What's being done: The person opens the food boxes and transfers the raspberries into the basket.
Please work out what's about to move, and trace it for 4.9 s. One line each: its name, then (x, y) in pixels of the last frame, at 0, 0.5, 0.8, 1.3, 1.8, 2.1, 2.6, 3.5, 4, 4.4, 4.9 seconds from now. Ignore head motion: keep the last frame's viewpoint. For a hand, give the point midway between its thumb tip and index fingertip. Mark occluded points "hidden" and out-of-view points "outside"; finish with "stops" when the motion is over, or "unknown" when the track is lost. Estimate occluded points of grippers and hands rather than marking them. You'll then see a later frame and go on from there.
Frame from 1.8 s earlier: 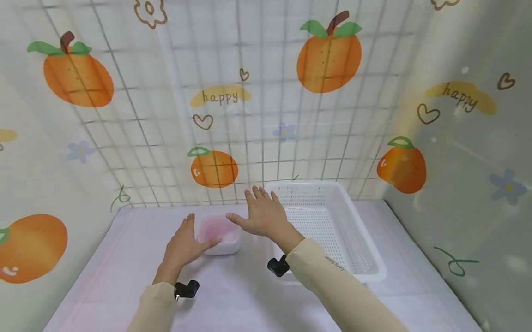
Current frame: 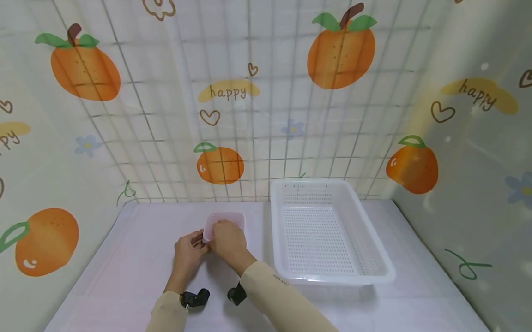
translucent plastic box lid: (224, 226) (225, 225) (225, 225) (225, 225) (226, 222) (226, 221) (226, 220) (236, 199) (239, 192) (240, 190) (242, 195)
right hand: (234, 235) (232, 237) (231, 233) (231, 231) (231, 227) (232, 221) (233, 217) (253, 191) (264, 179) (266, 176) (265, 184)

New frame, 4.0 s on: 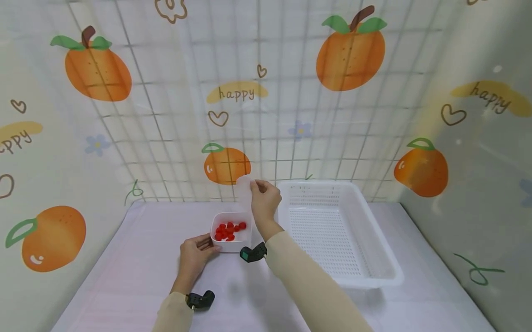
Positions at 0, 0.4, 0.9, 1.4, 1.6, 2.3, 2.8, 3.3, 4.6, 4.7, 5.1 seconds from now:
translucent plastic box lid: (246, 193) (247, 190) (248, 195) (253, 202) (253, 204) (254, 215) stops
right hand: (271, 180) (273, 177) (271, 185) (281, 193) (280, 194) (273, 197) (248, 194) (242, 212) (244, 225) stops

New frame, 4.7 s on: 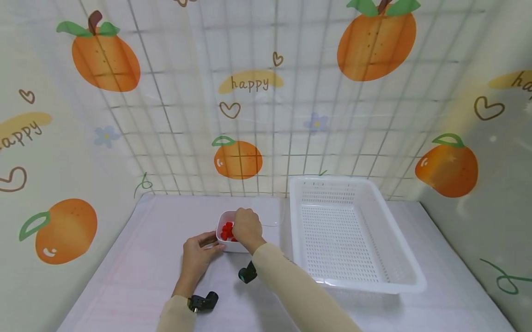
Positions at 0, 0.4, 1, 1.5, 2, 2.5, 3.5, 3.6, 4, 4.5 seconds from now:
red raspberry: hidden hidden (229, 215) (235, 198) (256, 184) (285, 181) (309, 200) (309, 202) (308, 210) (307, 214)
right hand: (254, 222) (255, 221) (249, 213) (254, 197) (275, 183) (303, 179) (327, 199) (326, 201) (324, 209) (324, 212)

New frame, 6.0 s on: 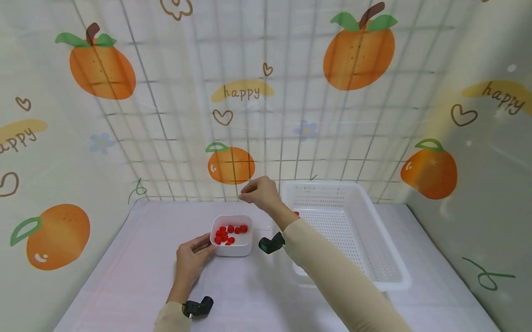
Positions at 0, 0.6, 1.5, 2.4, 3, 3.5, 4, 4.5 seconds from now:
red raspberry: (228, 243) (228, 243) hidden hidden (219, 218) (234, 200) (271, 188) (300, 198)
right hand: (258, 194) (244, 219) (243, 229) (243, 229) (239, 215) (252, 199) (289, 188) (317, 197)

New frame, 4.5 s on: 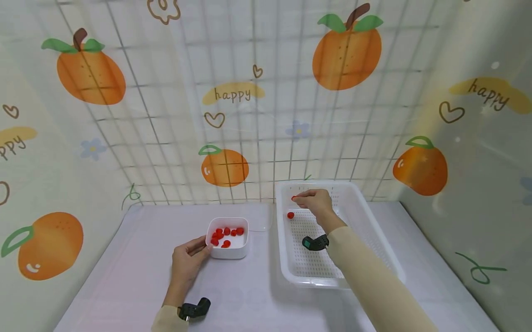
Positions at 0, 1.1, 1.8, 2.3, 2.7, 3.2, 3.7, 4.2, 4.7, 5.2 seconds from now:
red raspberry: (294, 198) (302, 216) (312, 221) stops
right hand: (311, 197) (318, 213) (306, 196) (274, 191) (255, 201) (242, 216) (241, 227) (242, 231) stops

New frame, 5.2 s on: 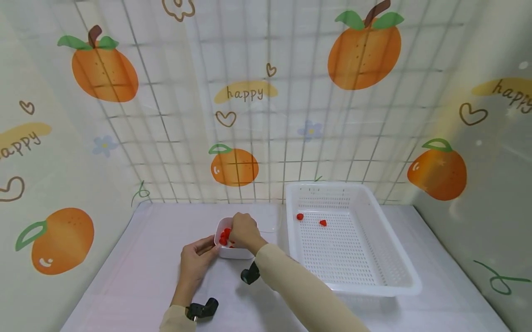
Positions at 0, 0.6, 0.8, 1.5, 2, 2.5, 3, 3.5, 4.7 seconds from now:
red raspberry: (233, 244) (233, 223) (239, 215) (272, 201) (293, 202) (310, 214) (312, 226) stops
right hand: (251, 232) (250, 215) (256, 209) (289, 196) (309, 197) (325, 209) (327, 221) (326, 223) (306, 195)

